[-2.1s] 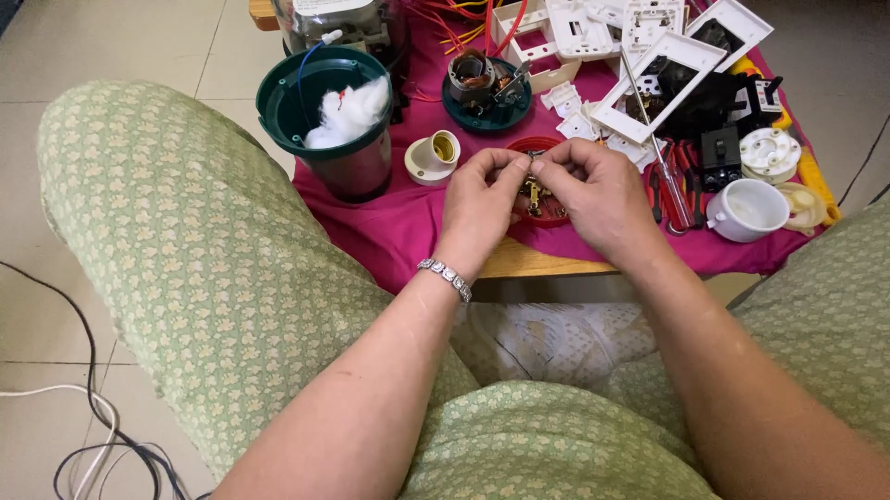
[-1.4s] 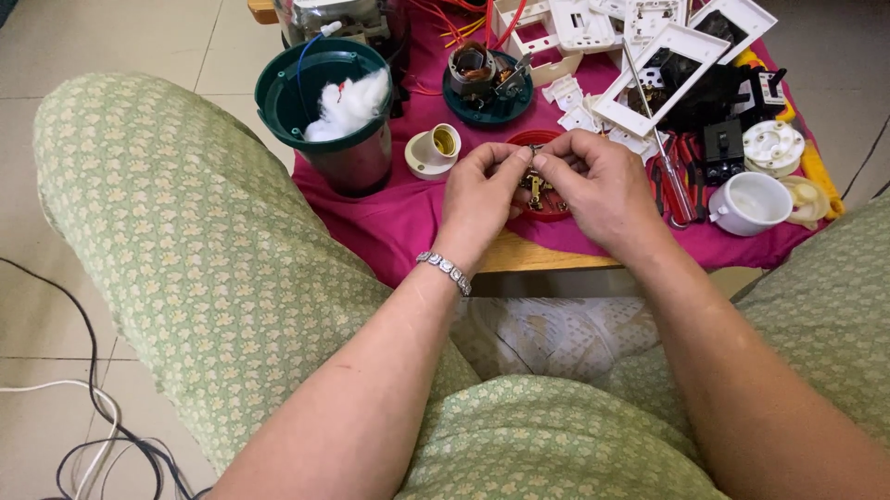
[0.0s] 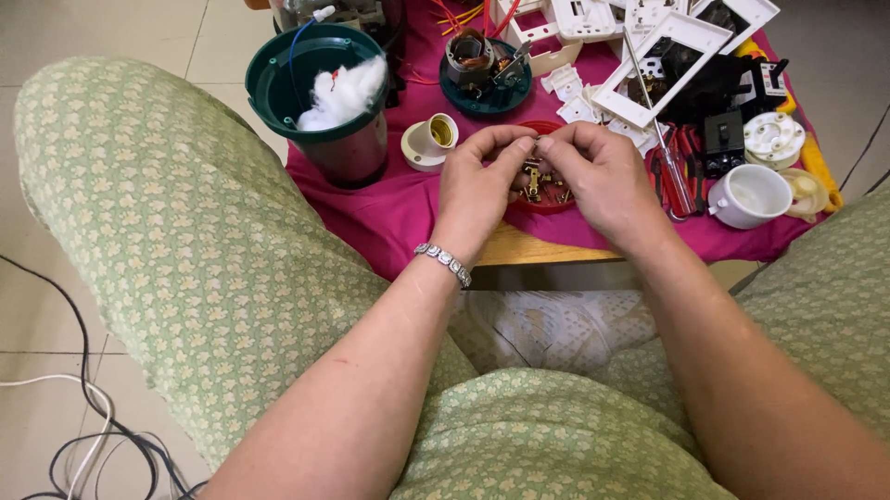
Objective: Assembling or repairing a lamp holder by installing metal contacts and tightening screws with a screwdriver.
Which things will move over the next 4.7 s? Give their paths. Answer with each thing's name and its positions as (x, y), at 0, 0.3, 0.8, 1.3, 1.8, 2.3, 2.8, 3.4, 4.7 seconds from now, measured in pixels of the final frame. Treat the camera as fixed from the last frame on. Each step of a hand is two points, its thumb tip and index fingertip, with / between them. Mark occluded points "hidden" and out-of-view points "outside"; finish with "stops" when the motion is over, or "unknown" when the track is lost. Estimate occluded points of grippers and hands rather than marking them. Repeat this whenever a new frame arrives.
red dish of screws and metal parts: (541, 176) (541, 176) (541, 176) (538, 163) (554, 137) (545, 152) (548, 135) (556, 124) (556, 124)
small metal contact: (537, 140) (537, 139) (534, 137) (491, 135) (487, 133) (489, 135) (503, 135) (536, 141) (537, 145)
left hand: (525, 143)/(531, 137) (525, 144)/(531, 138) (524, 143)/(530, 138) (481, 135)/(488, 139) (477, 134)/(484, 138) (479, 135)/(486, 139) (496, 139)/(499, 140) (521, 148)/(527, 142) (525, 150)/(528, 145)
right hand: (547, 146)/(540, 156) (544, 144)/(537, 157) (544, 147)/(542, 148) (589, 164)/(595, 173) (610, 142)/(606, 147) (605, 155)/(602, 163) (589, 130)/(604, 139) (551, 136)/(541, 162) (545, 138)/(540, 158)

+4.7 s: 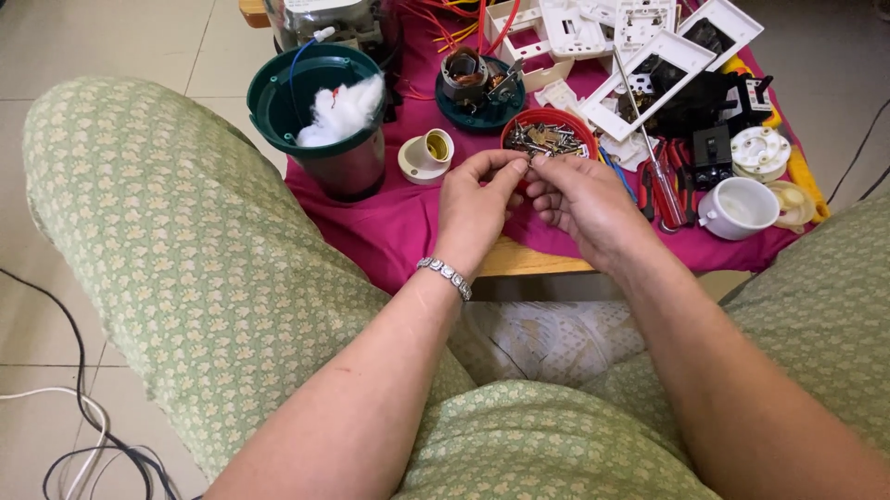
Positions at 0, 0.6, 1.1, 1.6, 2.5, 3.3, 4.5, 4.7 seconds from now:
magenta cloth: (405, 214) (405, 214) (405, 214) (405, 214) (405, 214) (512, 213) (494, 229) (497, 226)
left hand: (518, 166)/(522, 161) (517, 166)/(522, 159) (518, 168)/(523, 164) (515, 164)/(518, 176) (511, 171)/(511, 170) (481, 206)/(479, 206) (457, 307)/(423, 276) (464, 243)/(444, 241)
right hand: (538, 154)/(533, 174) (537, 154)/(529, 173) (533, 161)/(536, 169) (526, 180)/(525, 168) (586, 204)/(588, 195) (564, 232)/(558, 226) (546, 296)/(553, 294) (551, 304)/(560, 300)

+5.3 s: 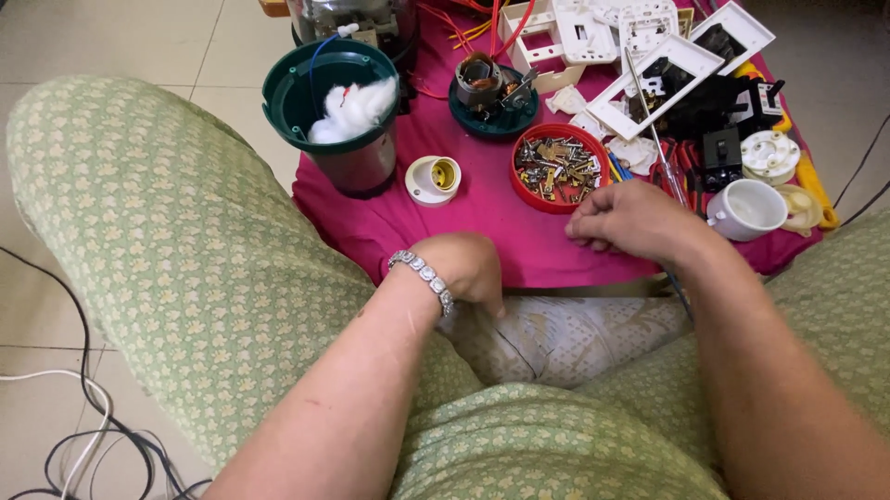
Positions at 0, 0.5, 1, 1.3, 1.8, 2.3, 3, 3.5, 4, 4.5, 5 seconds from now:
red dish of screws and metal parts: (559, 167) (559, 167) (571, 148) stops
magenta cloth: (501, 222) (502, 222) (502, 220) (498, 193) (505, 207) (501, 205) (481, 201) stops
left hand: (504, 314)/(479, 291) (499, 307)/(490, 293) (497, 308)/(493, 296) (558, 281)/(552, 276) (572, 303)/(572, 298) (574, 301)/(572, 294) (570, 299)/(560, 286) (580, 315)/(554, 280) (575, 313)/(546, 278) (571, 312)/(546, 282) (569, 308)/(552, 290)
right hand: (579, 233)/(576, 234) (551, 220)/(556, 213) (579, 208)/(577, 203) (567, 215)/(565, 209) (561, 203)/(565, 197) (562, 200)/(562, 194) (547, 196)/(553, 192) (543, 207)/(550, 210) stops

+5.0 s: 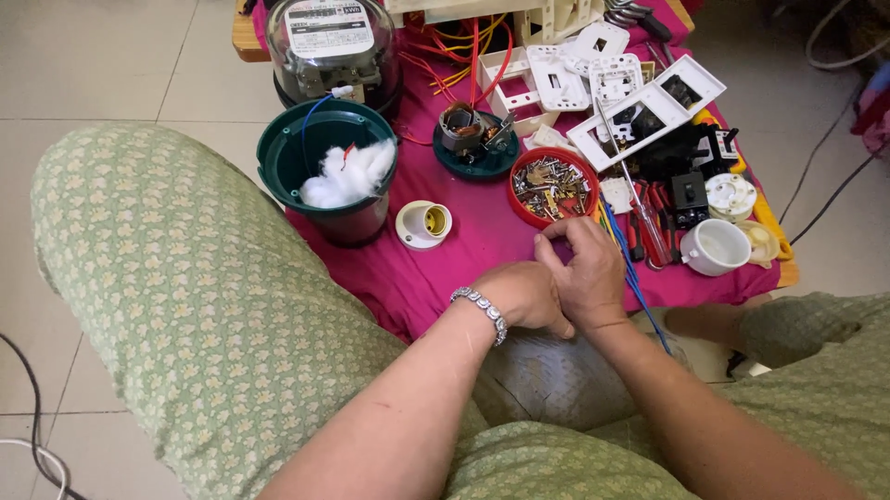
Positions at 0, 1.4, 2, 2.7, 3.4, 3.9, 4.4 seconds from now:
left hand: (568, 334)/(549, 317) (545, 218)/(541, 221) (548, 218)/(544, 221) (546, 220)/(542, 223) (548, 218)/(542, 220) (543, 220)/(540, 218) (531, 224)/(531, 225)

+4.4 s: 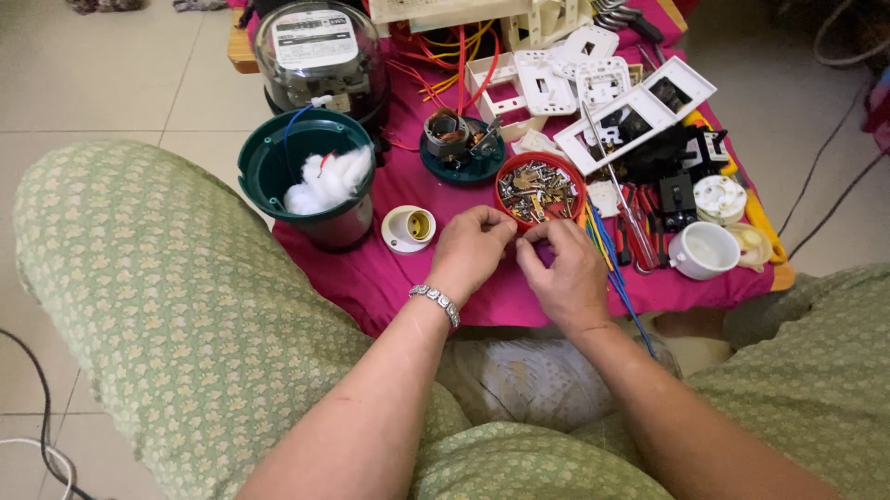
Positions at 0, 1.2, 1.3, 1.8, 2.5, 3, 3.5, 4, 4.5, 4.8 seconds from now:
white lamp holder with brass socket: (409, 228) (409, 228) (409, 228) (409, 228) (409, 228) (409, 228) (430, 214) (452, 200) (521, 183) (519, 190)
small metal contact: hidden hidden hidden (510, 239) (505, 236) (484, 205) (440, 188) (453, 185) (466, 182) (475, 185)
left hand: (509, 230)/(511, 231) (507, 242)/(510, 243) (503, 250)/(511, 247) (502, 249)/(505, 250) (498, 244)/(500, 237) (476, 206)/(480, 206) (443, 194)/(444, 202) (438, 187)/(442, 196) (462, 185)/(462, 184) (471, 191)/(469, 181)
right hand: (524, 247)/(529, 243) (516, 224)/(516, 221) (515, 224)/(514, 223) (520, 232)/(520, 229) (515, 239)/(514, 233) (528, 215)/(520, 207) (449, 242)/(446, 192) (450, 218)/(460, 190) (559, 194)/(552, 201) (551, 183)/(540, 185)

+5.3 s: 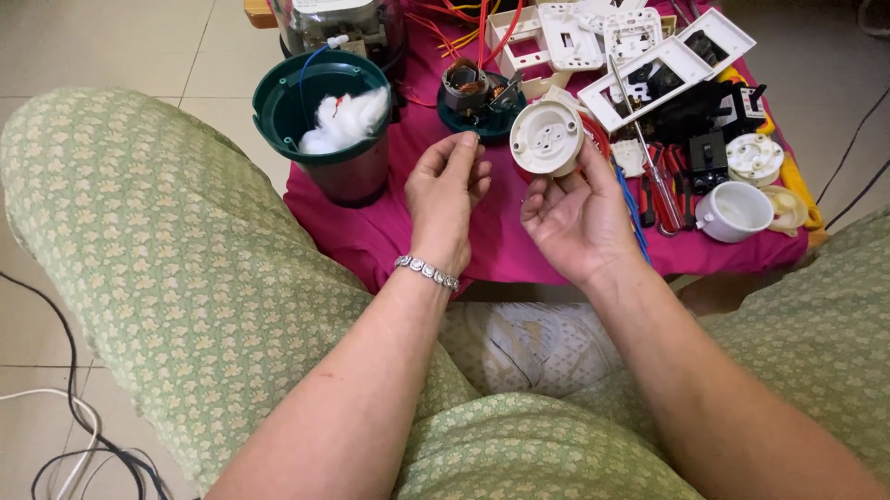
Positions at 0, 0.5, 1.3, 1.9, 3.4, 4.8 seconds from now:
white lamp holder with brass socket: (547, 137) (543, 150) (524, 152) (502, 157) (516, 151) (509, 156)
small metal contact: (476, 133) (492, 134) (507, 141) (496, 143) (495, 134) (501, 143)
left hand: (470, 138)/(471, 137) (484, 137)/(479, 128) (502, 148)/(502, 133) (493, 150)/(487, 139) (490, 142)/(489, 130) (494, 150)/(499, 136)
right hand: (584, 130)/(560, 157) (579, 140)/(554, 163) (561, 143)/(537, 163) (535, 157)/(524, 167) (551, 159)/(524, 173) (537, 163)/(513, 178)

